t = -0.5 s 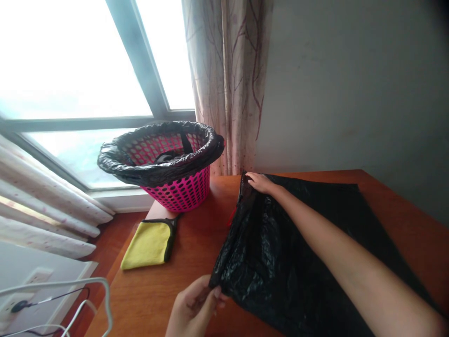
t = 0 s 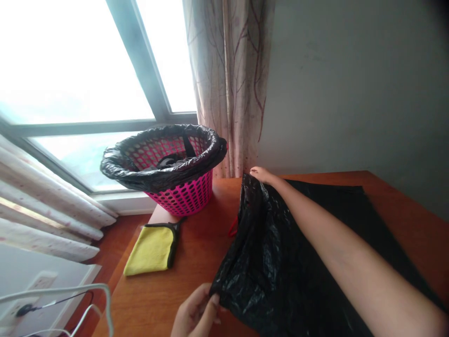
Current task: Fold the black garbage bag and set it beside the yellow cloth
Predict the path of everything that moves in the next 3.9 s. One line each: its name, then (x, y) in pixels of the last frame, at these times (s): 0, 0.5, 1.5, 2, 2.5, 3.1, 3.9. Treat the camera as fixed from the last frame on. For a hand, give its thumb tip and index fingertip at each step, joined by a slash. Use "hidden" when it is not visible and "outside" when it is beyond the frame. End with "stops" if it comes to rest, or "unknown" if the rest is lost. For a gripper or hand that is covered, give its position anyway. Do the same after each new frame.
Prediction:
black garbage bag: (309, 255) (308, 253) (311, 260) (307, 260) (310, 263) (298, 265) (304, 257)
right hand: (250, 174)/(248, 174) (250, 168)/(251, 169) (259, 171)/(259, 171) (260, 166)/(259, 168) (253, 181)/(252, 177) (252, 205)/(249, 186) (369, 284)/(352, 255)

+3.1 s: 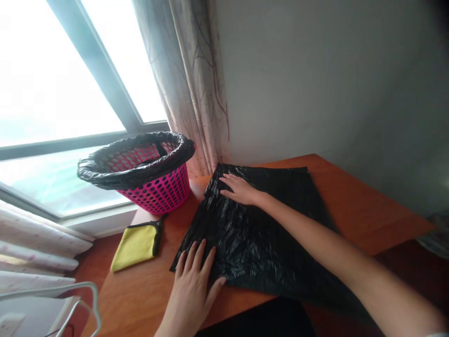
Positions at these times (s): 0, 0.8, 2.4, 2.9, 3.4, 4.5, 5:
black garbage bag: (260, 229) (264, 223) (255, 224) (265, 222) (258, 213) (230, 228) (226, 222)
left hand: (220, 276)/(217, 247) (239, 258)/(235, 232) (336, 307)/(342, 295) (325, 283)/(316, 287) (257, 242)/(260, 247) unknown
right hand: (222, 192)/(220, 179) (307, 230)/(298, 215) (315, 188)/(314, 182) (323, 185)/(325, 188) unknown

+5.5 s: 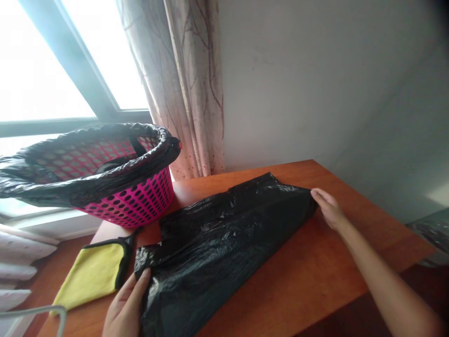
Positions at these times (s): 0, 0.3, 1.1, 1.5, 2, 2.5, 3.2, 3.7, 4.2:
black garbage bag: (221, 243) (237, 239) (247, 220) (248, 230) (245, 231) (246, 230) (238, 240) (237, 235) (230, 223)
left hand: (160, 274)/(157, 265) (166, 271)/(162, 260) (194, 214)/(196, 220) (189, 228)/(190, 233) (194, 250)/(191, 230) (230, 334)/(232, 272) (206, 277)/(224, 265) (189, 257)/(208, 249) (180, 275)/(181, 262)
right hand: (311, 192)/(308, 196) (302, 196)/(301, 204) (295, 182)/(296, 185) (304, 186)/(302, 187) (300, 191)/(299, 183) (283, 208)/(282, 197) (275, 281)/(261, 277) (272, 249)/(262, 253) (256, 207)/(249, 214)

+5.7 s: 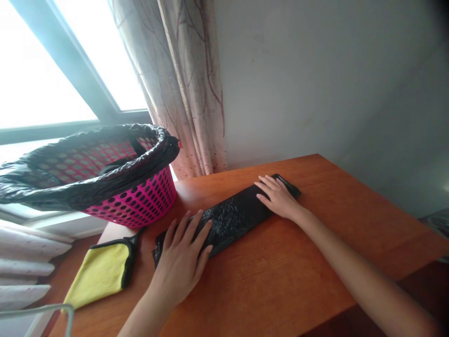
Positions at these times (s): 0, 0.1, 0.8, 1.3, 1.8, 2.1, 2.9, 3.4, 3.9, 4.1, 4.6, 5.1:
black garbage bag: (232, 217) (232, 218) (230, 220) (227, 219) (233, 235) (235, 236) (235, 234) (226, 256) (218, 276) (214, 279) (217, 284) (209, 290)
left hand: (205, 248)/(210, 224) (209, 245)/(214, 223) (208, 252)/(211, 227) (229, 235)/(240, 225) (245, 240)/(249, 230) (247, 235)/(249, 215) (247, 231)/(257, 216) (219, 264)/(227, 244) (177, 301)/(192, 271) (157, 303)/(171, 273) (225, 302)/(227, 269) (226, 319)/(226, 279)
right hand: (260, 196)/(256, 184) (257, 199)/(254, 187) (261, 201)/(258, 188) (281, 182)/(282, 188) (272, 165)/(271, 164) (244, 162)/(239, 160) (244, 153)/(241, 152) (235, 192)/(230, 194) (212, 323)/(197, 316) outside/(195, 330) (212, 242)/(205, 223) (200, 244)/(193, 229)

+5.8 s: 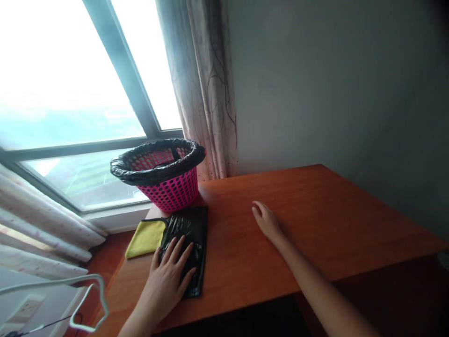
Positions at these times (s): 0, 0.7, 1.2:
left hand: (189, 267)/(193, 245) (253, 236)/(262, 232) (252, 238)/(262, 232)
right hand: (254, 207)/(251, 202) (245, 214)/(243, 222) (242, 217)/(239, 225)

